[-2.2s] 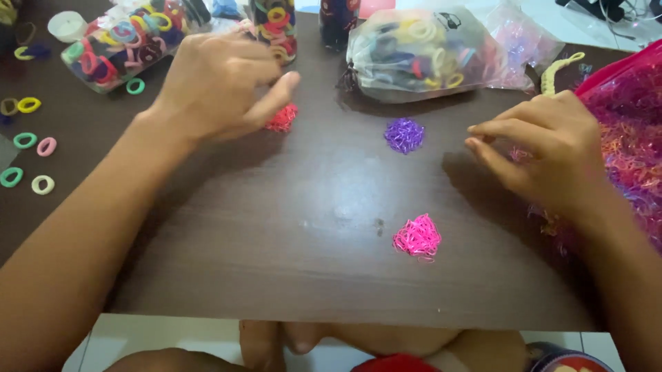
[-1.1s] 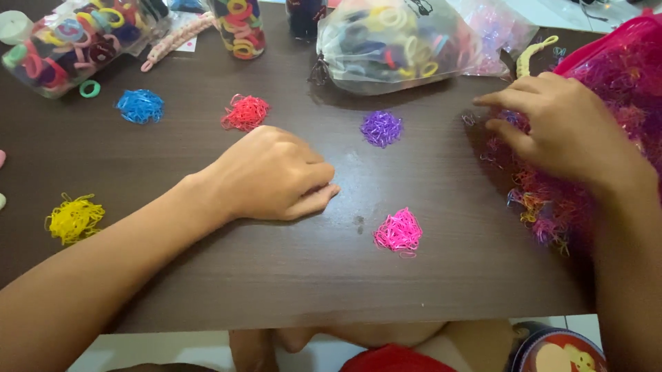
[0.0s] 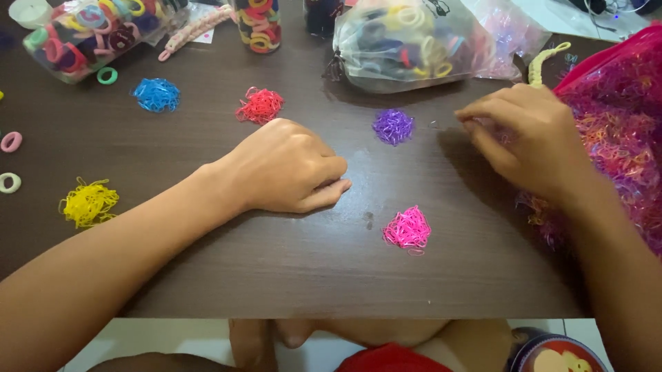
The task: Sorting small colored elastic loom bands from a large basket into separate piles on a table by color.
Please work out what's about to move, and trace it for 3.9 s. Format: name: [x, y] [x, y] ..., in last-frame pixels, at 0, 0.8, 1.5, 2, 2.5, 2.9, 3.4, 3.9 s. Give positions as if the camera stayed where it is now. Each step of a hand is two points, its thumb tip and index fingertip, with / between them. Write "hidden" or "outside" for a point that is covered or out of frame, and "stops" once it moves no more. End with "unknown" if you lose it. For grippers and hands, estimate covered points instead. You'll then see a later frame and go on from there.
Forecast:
pink loom band: hidden hidden hidden hidden [482, 130] [447, 175] [395, 302] hidden
left hand: [341, 179]/[314, 179] [340, 179]/[313, 179] [341, 177]/[311, 178] [339, 175]/[308, 179] [339, 176]/[312, 178] [339, 177]/[306, 180] [337, 176]/[306, 179] [393, 306]/[389, 297]
right hand: [473, 126]/[464, 116] [467, 128]/[447, 108] [495, 125]/[498, 115] [503, 122]/[508, 113] [489, 140]/[495, 122] [461, 180]/[455, 172] [468, 152]/[470, 143] [462, 162]/[463, 151]

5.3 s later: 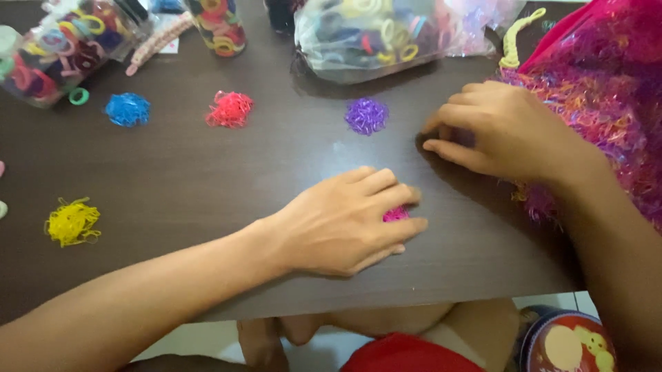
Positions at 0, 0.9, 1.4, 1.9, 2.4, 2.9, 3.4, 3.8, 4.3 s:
yellow loom band: hidden hidden hidden hidden hidden hidden [282, 254] [270, 275] [45, 200]
left hand: [400, 248]/[418, 221] [314, 201]/[323, 154] [298, 174]/[329, 164] [312, 262]/[312, 227] [314, 293]/[292, 279] [289, 270]/[273, 266] [275, 244]/[276, 224] [252, 283]/[251, 277] [36, 209]/[25, 198]
right hand: [436, 145]/[434, 132] [602, 173]/[598, 180] [310, 263]/[285, 277] [523, 87]/[511, 73] [493, 125]/[493, 113] [522, 111]/[535, 102] [300, 249]/[295, 253] [285, 263]/[283, 272] [301, 263]/[296, 260]

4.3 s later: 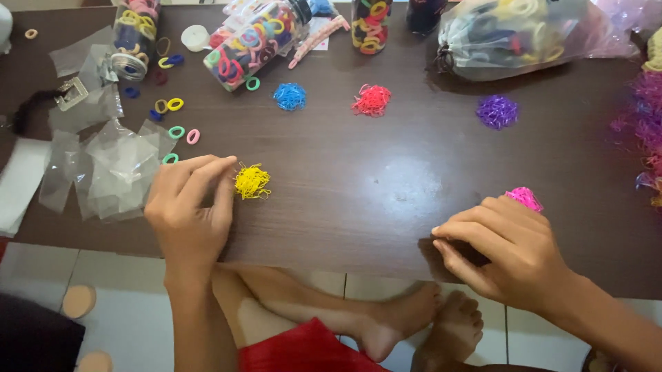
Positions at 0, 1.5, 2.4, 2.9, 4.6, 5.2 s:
left hand: [230, 172]/[231, 161] [455, 218]/[444, 204] [457, 189]/[468, 162] [378, 100]/[385, 89] [426, 268]/[454, 258] [434, 266]/[464, 253]
right hand: [442, 239]/[443, 234] outside [473, 185]/[479, 175] [480, 159]/[468, 122] [460, 235]/[451, 252] outside/[654, 56]

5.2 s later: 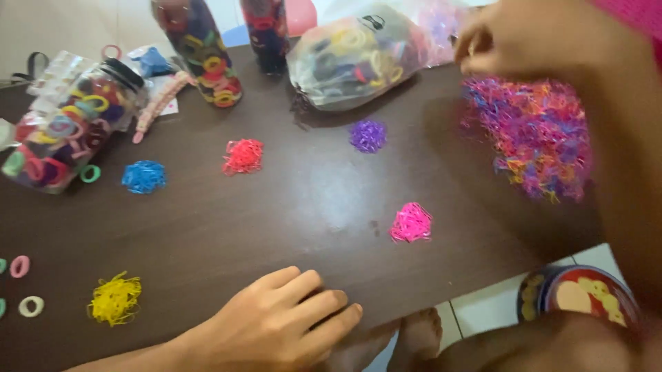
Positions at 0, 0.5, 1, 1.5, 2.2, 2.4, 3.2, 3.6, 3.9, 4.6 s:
red loom band: hidden hidden [424, 167] [314, 215] hidden hidden hidden hidden hidden hidden
left hand: [334, 330]/[357, 307] [334, 330]/[354, 310] [307, 261]/[316, 237] [298, 245]/[297, 233] [261, 199]/[232, 158] [271, 211]/[250, 176] [321, 289]/[308, 287] stops
right hand: [475, 67]/[463, 59] [501, 142]/[495, 127] [435, 146]/[436, 140] [332, 211]/[332, 209] [364, 151]/[361, 137] [402, 102]/[403, 89] [489, 121]/[483, 108] [478, 133]/[475, 124] [474, 124]/[479, 111] [413, 111]/[404, 99]

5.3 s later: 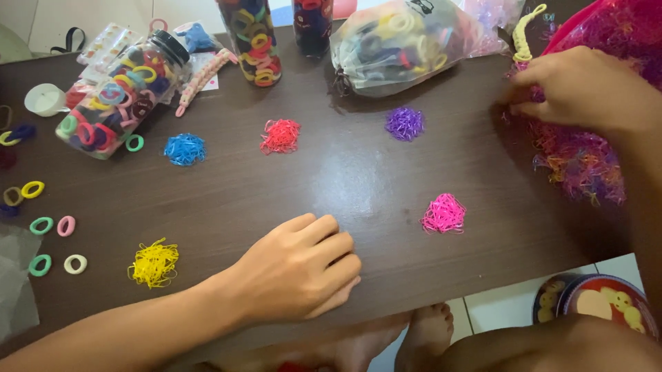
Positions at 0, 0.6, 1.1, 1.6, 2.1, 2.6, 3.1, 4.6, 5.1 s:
right hand: [523, 110]/[516, 90] [503, 152]/[488, 146] [475, 189]/[468, 179] [418, 248]/[403, 215] [435, 231]/[429, 226] [433, 230]/[431, 227] [576, 160]/[567, 153] [557, 118]/[552, 117] [545, 136]/[553, 127]

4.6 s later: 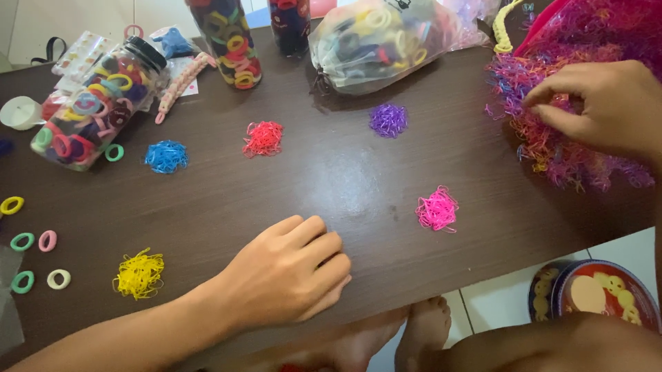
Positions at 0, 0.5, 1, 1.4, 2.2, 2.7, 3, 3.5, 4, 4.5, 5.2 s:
left hand: [346, 272]/[334, 269] [346, 271]/[332, 271] [345, 273]/[331, 273] [346, 274]/[332, 272] [344, 263]/[332, 266] [139, 240]/[122, 235] [159, 235]/[140, 229] [311, 271]/[282, 254] [322, 244]/[297, 243] [323, 245]/[303, 242] [324, 244]/[303, 242]
right hand: [541, 106]/[537, 106] [531, 125]/[537, 115] [530, 111]/[535, 106] [526, 103]/[535, 96] [355, 260]/[372, 265] [370, 255]/[364, 242] [384, 239]/[379, 224] [531, 78]/[530, 71] [544, 83]/[534, 79] [499, 70]/[510, 63] [521, 62]/[515, 56]

